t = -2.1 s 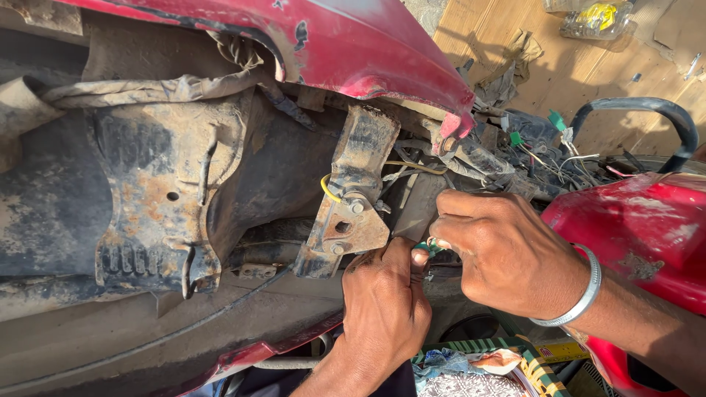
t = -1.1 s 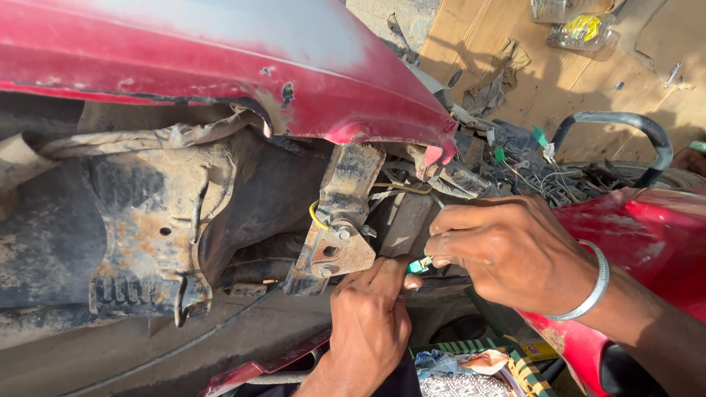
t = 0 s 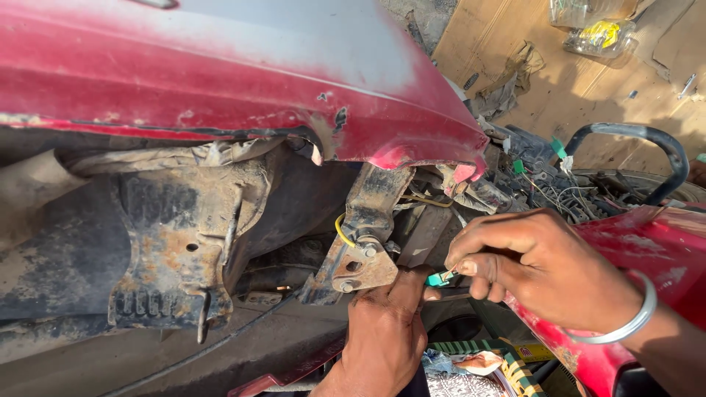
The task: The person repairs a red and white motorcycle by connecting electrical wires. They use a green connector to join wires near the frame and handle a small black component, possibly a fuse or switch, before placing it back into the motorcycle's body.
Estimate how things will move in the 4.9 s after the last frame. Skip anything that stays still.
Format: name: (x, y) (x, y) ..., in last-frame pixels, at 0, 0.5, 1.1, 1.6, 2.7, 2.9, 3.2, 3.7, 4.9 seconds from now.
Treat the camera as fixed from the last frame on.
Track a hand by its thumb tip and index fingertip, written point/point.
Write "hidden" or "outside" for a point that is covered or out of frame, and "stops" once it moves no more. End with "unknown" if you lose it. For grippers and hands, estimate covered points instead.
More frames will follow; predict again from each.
teal green wire connector socket: (436, 280) (431, 277) (451, 272) (443, 268) (444, 268) (443, 268) (440, 267) stops
light green wire plug: (448, 275) (503, 205) (472, 242) (458, 238) (461, 252) (462, 251) (457, 254) (445, 261) (438, 266)
left hand: (406, 307)/(429, 275) (414, 304)/(421, 280) (462, 289)/(448, 251) (448, 281)/(438, 250) (446, 283)/(443, 256) (440, 283)/(438, 256) (439, 284)/(436, 260) (439, 283)/(427, 286) (423, 301)/(423, 292)
right hand: (478, 261)/(461, 267) (513, 223)/(486, 216) (500, 245)/(490, 236) (480, 235)/(468, 231) (484, 242)/(469, 235) (483, 244)/(469, 240) (478, 244)/(465, 240) (466, 251)/(455, 240) (459, 261)/(440, 254)

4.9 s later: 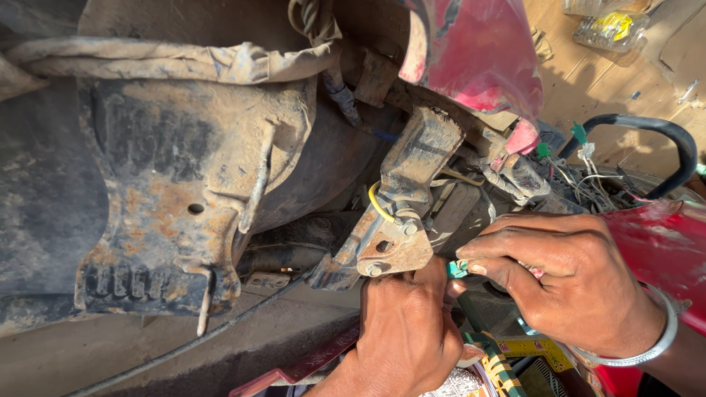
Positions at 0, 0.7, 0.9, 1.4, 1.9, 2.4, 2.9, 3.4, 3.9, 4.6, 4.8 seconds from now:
teal green wire connector socket: (456, 269) (457, 272) (457, 278) (455, 274) (460, 275) (453, 283) (473, 268) (495, 252) (434, 199) (463, 216) (472, 222)
light green wire plug: (463, 265) (468, 267) (467, 273) (463, 270) (469, 270) (456, 275) (479, 259) (503, 242) hidden hidden hidden
left hand: (440, 300)/(441, 290) (451, 300)/(445, 285) (450, 299)/(439, 291) (443, 307)/(433, 296) (443, 303)/(437, 293) (453, 316)/(434, 260) (504, 298)/(450, 255) (521, 263)/(462, 272) (460, 218)/(421, 218) (510, 270)/(465, 280) (472, 280)/(451, 278)
right hand: (486, 261)/(468, 252) (485, 263)/(473, 256) (484, 269)/(473, 265) (484, 257)/(463, 249) (491, 256)/(465, 247) (470, 253)/(439, 234) (483, 245)/(487, 233) (558, 229)/(541, 228) (564, 250)/(556, 237) (534, 274)/(521, 232) (539, 266)/(526, 220)

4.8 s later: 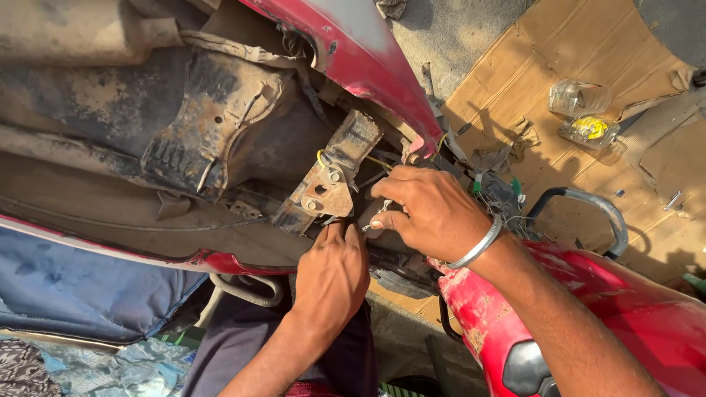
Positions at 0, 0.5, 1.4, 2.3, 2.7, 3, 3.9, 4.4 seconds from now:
white wire connector: (381, 210) (379, 216) (368, 216) (359, 211) stops
left hand: (357, 244)/(347, 241) (345, 251)/(347, 237) (347, 241)/(345, 233) (347, 233)/(346, 214) (352, 221)/(347, 204) (349, 222)/(347, 192) (349, 233)/(347, 223) (350, 235)/(348, 230)
right hand: (376, 222)/(378, 196) (395, 215)/(383, 205) (378, 221)/(381, 204) (374, 211)/(374, 208) (378, 209)/(370, 206) (381, 208)/(374, 207) (380, 203)/(377, 203) (371, 216)/(380, 215)

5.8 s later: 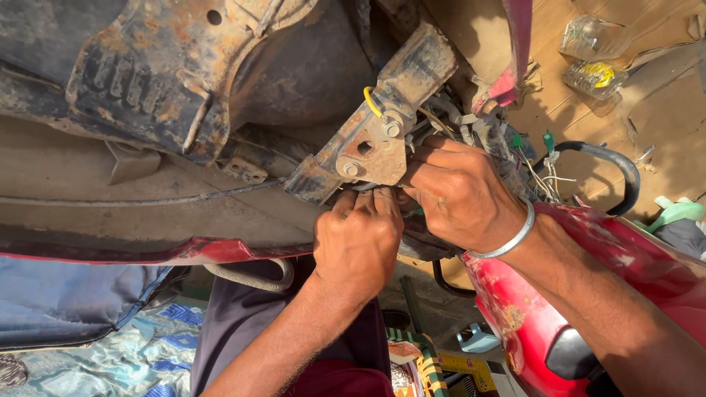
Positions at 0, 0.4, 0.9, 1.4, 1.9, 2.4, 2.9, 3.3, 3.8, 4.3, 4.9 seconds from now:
left hand: (387, 204)/(380, 200) (369, 235)/(371, 219) (376, 227)/(364, 217) (376, 237)/(370, 223) (383, 228)/(374, 219) (378, 231)/(372, 220) (366, 249)/(375, 197) (353, 263)/(374, 207) (357, 254)/(396, 187) (352, 268)/(388, 187) (352, 280)/(388, 184)
right hand: (421, 181)/(408, 183) (413, 200)/(430, 199) (416, 210)/(418, 204) (415, 209)/(423, 202) (418, 201)/(398, 202) (414, 195)/(390, 196) (408, 229)/(415, 208) (382, 228)/(403, 213) (370, 222)/(400, 214) stops

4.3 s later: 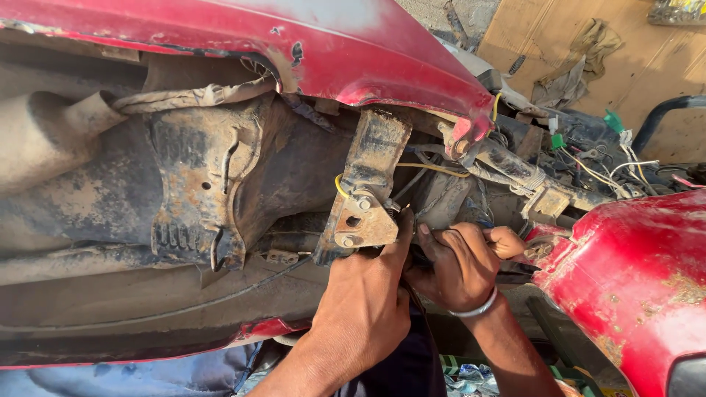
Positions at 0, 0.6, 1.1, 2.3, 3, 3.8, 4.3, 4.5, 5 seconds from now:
left hand: (395, 291)/(402, 212) (398, 301)/(400, 209) (396, 290)/(402, 210) (395, 292)/(393, 223) (397, 286)/(399, 204) (397, 288)/(400, 205) (399, 297)/(396, 219) (408, 301)/(395, 220) (414, 294)/(404, 242)
right hand: (408, 248)/(422, 229) (405, 246)/(425, 229) (401, 238)/(427, 227) (411, 247)/(416, 219) (402, 244)/(427, 219) (404, 239)/(428, 219) (401, 251)/(425, 227) (411, 253)/(427, 225) (424, 243)/(423, 229)

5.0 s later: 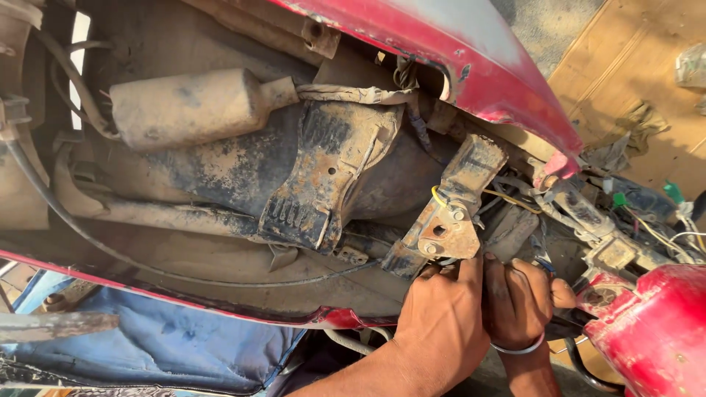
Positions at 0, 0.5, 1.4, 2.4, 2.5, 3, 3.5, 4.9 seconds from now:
small black component: hidden hidden hidden (296, 305) (289, 313) (288, 284) (316, 252) (376, 275)
left hand: (474, 312)/(472, 263) (420, 338)/(432, 266) (191, 324)/(195, 299) (248, 316)/(234, 270) (245, 321)/(228, 265) (227, 279)/(229, 245) (269, 262)/(228, 174) (331, 356)/(342, 317)
right hand: (490, 270)/(492, 257) (488, 285)/(510, 267) (493, 304)/(510, 289) (326, 306)/(352, 282) (316, 312)/(344, 295) (331, 306)/(358, 286) (356, 241)/(377, 237) (407, 247)/(398, 245)

